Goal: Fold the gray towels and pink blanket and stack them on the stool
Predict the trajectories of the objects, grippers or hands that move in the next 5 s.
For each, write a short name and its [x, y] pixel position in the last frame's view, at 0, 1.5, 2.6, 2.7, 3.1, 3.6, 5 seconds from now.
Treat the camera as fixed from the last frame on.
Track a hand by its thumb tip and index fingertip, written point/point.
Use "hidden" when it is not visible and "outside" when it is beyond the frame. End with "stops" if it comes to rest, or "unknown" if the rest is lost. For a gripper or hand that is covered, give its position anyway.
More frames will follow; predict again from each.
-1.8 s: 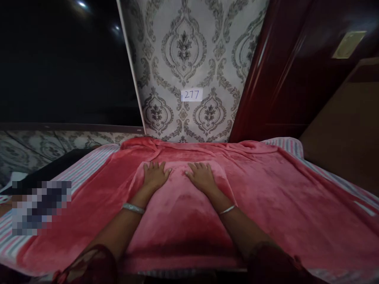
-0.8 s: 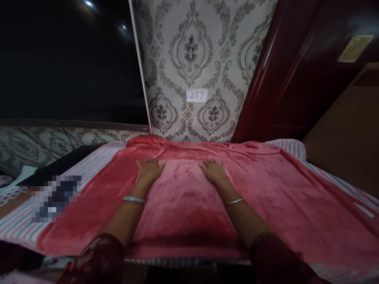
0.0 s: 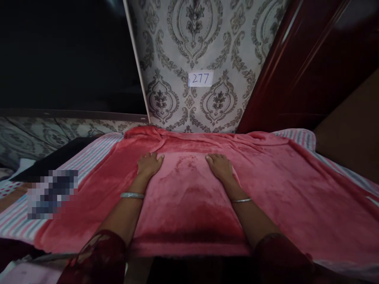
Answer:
left hand: [162, 156]/[156, 155] [195, 199]/[189, 178] [197, 173]/[197, 160] [197, 174]/[197, 161] [179, 166]/[177, 155] [188, 213]/[190, 189] [166, 159]/[164, 151]
right hand: [207, 157]/[207, 157] [197, 175]/[195, 163] [199, 189]/[204, 173] [199, 189]/[204, 172] [201, 189]/[205, 172] [202, 201]/[204, 181] [204, 160]/[205, 155]

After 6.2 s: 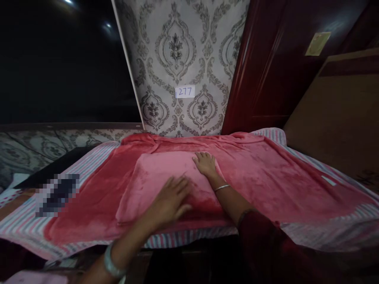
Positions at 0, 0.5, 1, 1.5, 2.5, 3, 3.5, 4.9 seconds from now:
left hand: [185, 199]/[190, 182] [186, 215]/[195, 199] [186, 217]/[195, 199] [166, 218]/[169, 199] [152, 214]/[159, 198] [149, 207]/[151, 191] [146, 205]/[149, 190] [210, 212]/[215, 192]
right hand: [194, 157]/[196, 153] [177, 168]/[173, 160] [180, 157]/[179, 154] [156, 185]/[148, 179] [149, 172]/[145, 164] [143, 166]/[141, 161] [147, 162]/[144, 154] [194, 167]/[188, 160]

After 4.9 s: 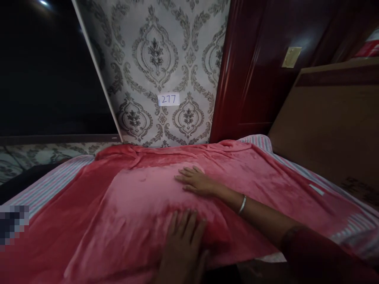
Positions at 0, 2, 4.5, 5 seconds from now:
folded pink blanket: [155, 213] [155, 213] [157, 230] [159, 223]
left hand: [200, 248]/[205, 222] [101, 229]/[100, 215] [114, 177]/[113, 181] [137, 182]/[138, 171]
right hand: [180, 188]/[174, 178] [212, 205]/[213, 189] [203, 166]/[201, 172] [180, 179]/[177, 167]

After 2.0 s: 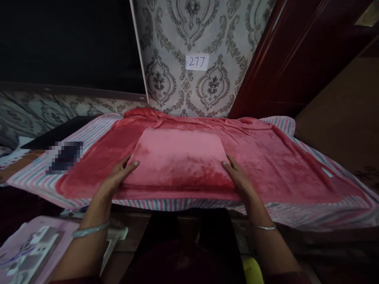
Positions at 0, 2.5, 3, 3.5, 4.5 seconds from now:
left hand: [138, 160]/[134, 153] [147, 124]/[144, 129] [162, 134]/[162, 127] [175, 147]/[174, 137] [181, 166]/[184, 152]
right hand: [222, 161]/[224, 152] [220, 131]/[216, 137] [197, 138]/[195, 129] [190, 144]/[191, 137] [203, 166]/[200, 152]

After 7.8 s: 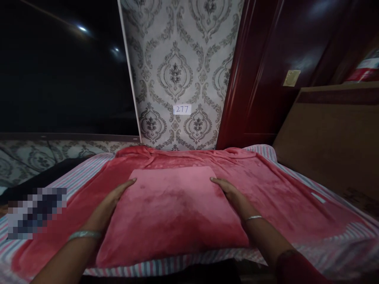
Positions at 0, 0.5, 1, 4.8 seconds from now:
folded pink blanket: [173, 211] [171, 151] [176, 199] [176, 204]
left hand: [141, 180]/[143, 182] [121, 147]/[122, 138] [123, 217]/[127, 207] [149, 166]/[143, 166]
right hand: [209, 180]/[208, 183] [221, 144]/[221, 137] [226, 211]/[221, 207] [207, 168]/[211, 165]

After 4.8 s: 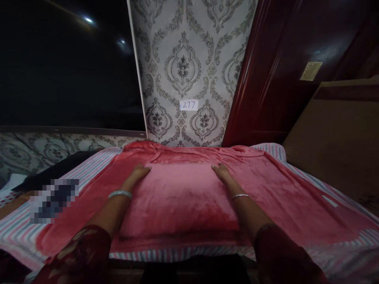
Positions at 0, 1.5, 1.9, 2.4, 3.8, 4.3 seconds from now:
left hand: [155, 161]/[149, 160] [158, 166]/[155, 169] [154, 165]/[154, 169] [154, 164]/[155, 166] [156, 163]/[156, 165] [139, 189]/[136, 185]
right hand: [212, 164]/[216, 161] [191, 167]/[190, 170] [199, 165]/[198, 168] [205, 164]/[204, 165] [226, 177]/[228, 173] [229, 196]/[225, 194]

